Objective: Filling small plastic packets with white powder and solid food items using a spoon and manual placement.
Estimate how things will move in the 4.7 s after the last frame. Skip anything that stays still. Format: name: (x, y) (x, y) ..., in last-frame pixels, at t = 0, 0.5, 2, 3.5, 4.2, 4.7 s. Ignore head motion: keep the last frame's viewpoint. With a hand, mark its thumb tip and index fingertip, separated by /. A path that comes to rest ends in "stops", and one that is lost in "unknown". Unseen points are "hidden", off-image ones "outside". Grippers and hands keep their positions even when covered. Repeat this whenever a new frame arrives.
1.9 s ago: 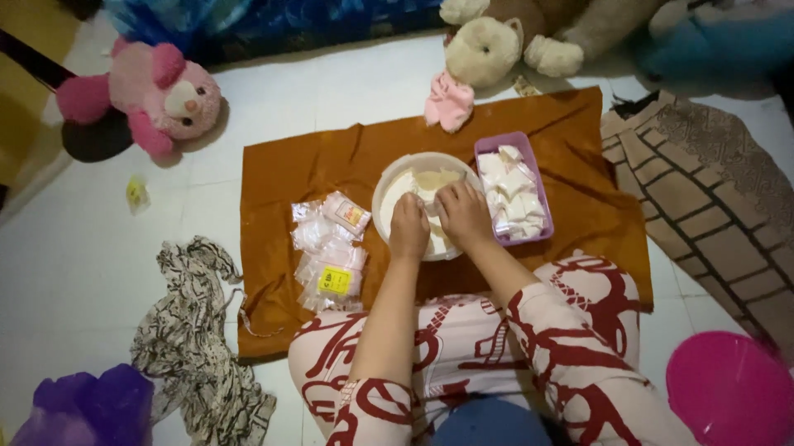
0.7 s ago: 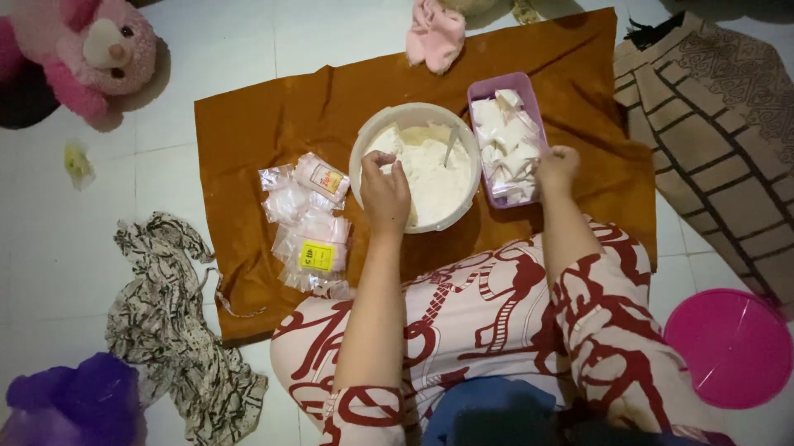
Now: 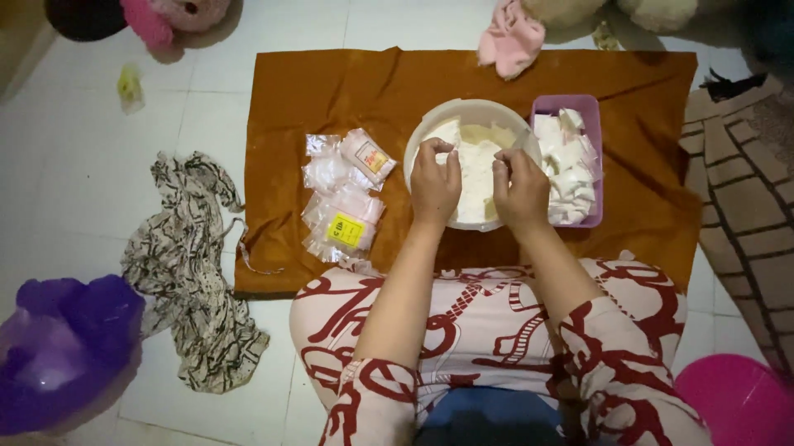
small clear plastic zip bag: hidden hidden hidden (489, 154) (491, 174) (484, 166)
left hand: (451, 153)/(445, 148) (349, 169)/(341, 161) (352, 184)/(344, 180) (489, 157)/(485, 162) (481, 162)/(480, 139) (471, 150)/(467, 142)
right hand: (498, 160)/(498, 158) (485, 168)/(490, 168) (483, 167)/(485, 169) (493, 160)/(491, 153) (508, 167)/(513, 138) (499, 173)/(504, 142)

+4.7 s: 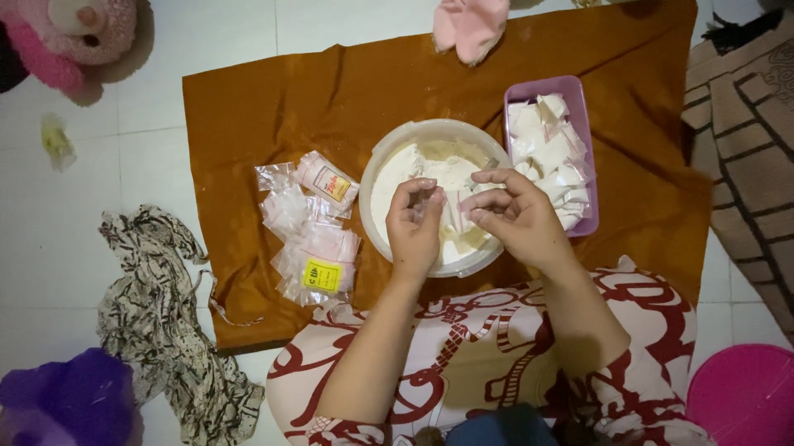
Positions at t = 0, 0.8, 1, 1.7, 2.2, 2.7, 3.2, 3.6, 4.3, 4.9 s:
small clear plastic zip bag: (455, 211) (462, 200) (463, 195) (461, 204) (460, 199) (455, 197) (446, 199) stops
left hand: (438, 192)/(431, 183) (461, 201)/(453, 196) (464, 204)/(452, 197) (460, 210)/(452, 210) (445, 204)/(447, 212) (446, 201)/(445, 195) (421, 197)/(400, 190) (420, 198)/(404, 196) (419, 199)/(405, 192) (414, 195)/(401, 189)
right hand: (474, 218)/(475, 178) (472, 206)/(474, 180) (471, 205)/(473, 180) (462, 216)/(470, 184) (480, 200)/(479, 203) (475, 209)/(458, 210) (465, 219)/(462, 214) (463, 211)/(461, 208) (453, 212)/(456, 200) (459, 207)/(461, 194)

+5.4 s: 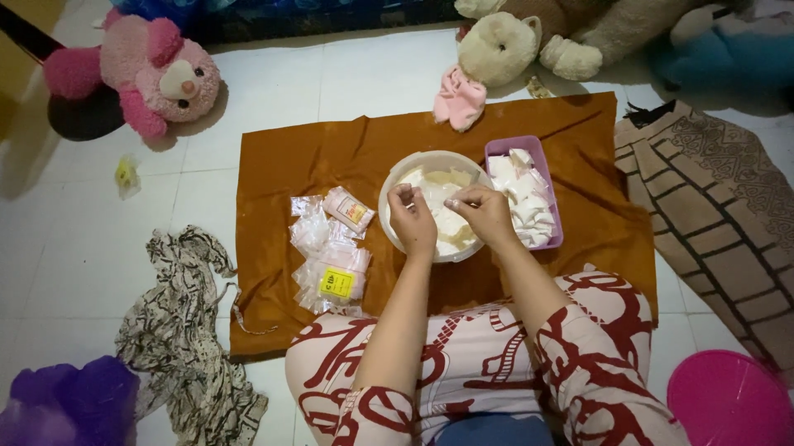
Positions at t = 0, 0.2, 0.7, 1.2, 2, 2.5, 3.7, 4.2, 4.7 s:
metal spoon: (474, 180) (474, 180) (474, 180) (474, 180) (474, 180) (474, 180) (467, 200) (491, 188) (501, 181)
small clear plastic zip bag: (434, 198) (435, 197) (449, 213) (451, 210) (443, 207) (429, 201) (418, 194) (421, 194) (430, 197)
left hand: (415, 193)/(408, 188) (415, 193)/(409, 187) (452, 229)/(451, 195) (460, 222)/(450, 197) (456, 216)/(445, 190) (450, 208)/(431, 186) (440, 195)/(411, 172) (442, 199)/(416, 175) (450, 204)/(428, 179)
right hand: (447, 204)/(452, 197) (446, 203)/(452, 194) (446, 217)/(450, 208) (449, 217)/(451, 208) (453, 211)/(453, 205) (497, 187)/(486, 186) (472, 193)/(472, 194) (523, 169)/(512, 176) (537, 163)/(525, 169)

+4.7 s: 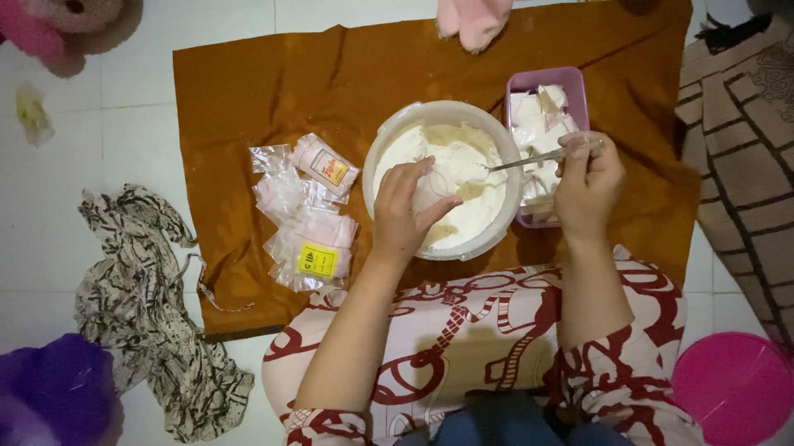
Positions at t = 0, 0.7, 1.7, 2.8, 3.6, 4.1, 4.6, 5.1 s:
metal spoon: (531, 160) (549, 155) (473, 210) (483, 207) (527, 170) (483, 184) (516, 168) (543, 160)
small clear plastic zip bag: (433, 187) (441, 189) (446, 195) (441, 199) (412, 176) (418, 174) stops
left hand: (459, 198)/(430, 161) (463, 202)/(441, 168) (462, 208)/(449, 174) (470, 225)/(453, 178) (438, 183)/(416, 149) (448, 186)/(423, 146) (442, 184)/(421, 150) (447, 184)/(428, 153)
right hand: (588, 137)/(567, 143) (621, 128)/(603, 136) (478, 220)/(472, 215) (516, 224)/(506, 215) (584, 176)/(563, 173) (496, 169)/(488, 180) (569, 150)/(540, 160) (601, 142)/(578, 150)

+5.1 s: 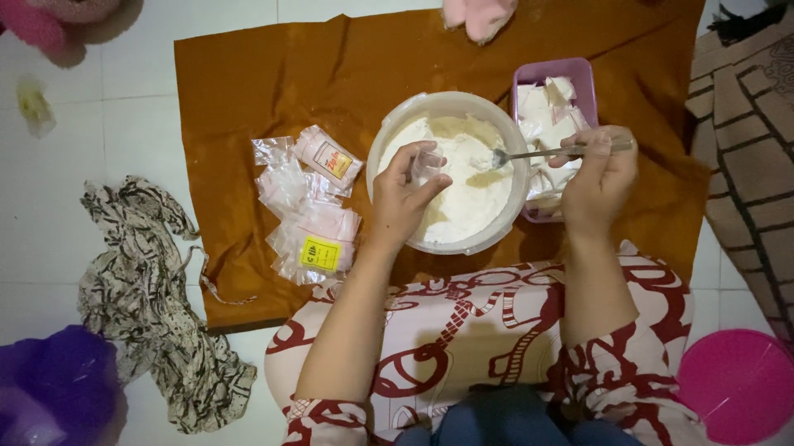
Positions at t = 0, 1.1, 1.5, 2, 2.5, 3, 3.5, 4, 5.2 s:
metal spoon: (548, 152) (485, 192) (522, 164) (484, 175) (530, 158) (540, 155) (562, 157) (488, 197) (511, 165)
small clear plastic zip bag: (426, 167) (446, 181) (422, 168) (405, 164) (416, 165) (423, 169) (448, 187) (450, 183) (414, 169)
left hand: (451, 177)/(431, 146) (469, 200)/(453, 163) (450, 172)/(433, 149) (420, 172)/(411, 143) (436, 168)/(420, 148) (447, 173)/(424, 151) (473, 200)/(451, 171) (471, 202)/(452, 168) (436, 172)/(415, 154)
right hand: (608, 134)/(584, 143) (509, 192)/(500, 195) (585, 210)/(566, 208) (488, 164)/(488, 168) (579, 141)/(564, 144) (592, 135)/(577, 141) (631, 137)/(627, 137) (515, 205)/(505, 204) (560, 146)/(544, 149)

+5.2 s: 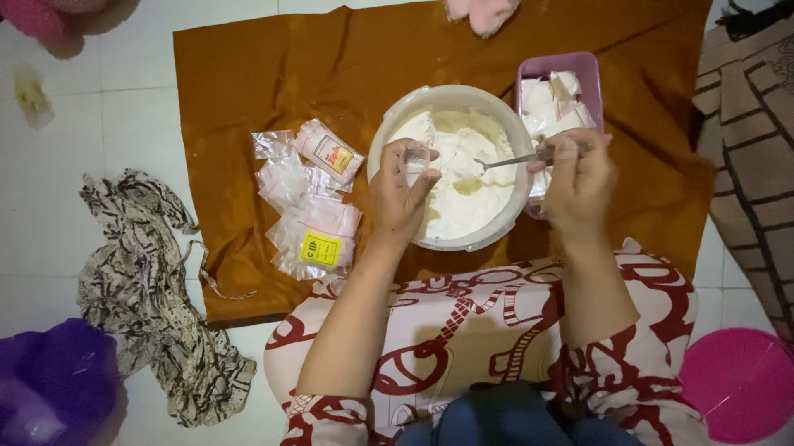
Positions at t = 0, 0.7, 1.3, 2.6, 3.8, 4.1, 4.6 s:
metal spoon: (516, 160) (540, 151) (530, 172) (498, 172) (540, 153) (541, 153) (569, 154)
small clear plastic zip bag: (417, 164) (432, 168) (454, 177) (415, 166) (428, 168) (429, 168) (442, 171)
left hand: (439, 167)/(418, 148) (462, 176)/(435, 155) (474, 193)/(453, 164) (438, 168)/(417, 146) (460, 177)/(428, 152) (461, 177)/(430, 152) (468, 186)/(440, 157)
right hand: (567, 141)/(550, 144) (605, 128)/(591, 130) (598, 165)/(582, 170) (527, 154)/(519, 161) (603, 130)/(588, 133) (606, 128)/(593, 131) (650, 138)/(644, 142)

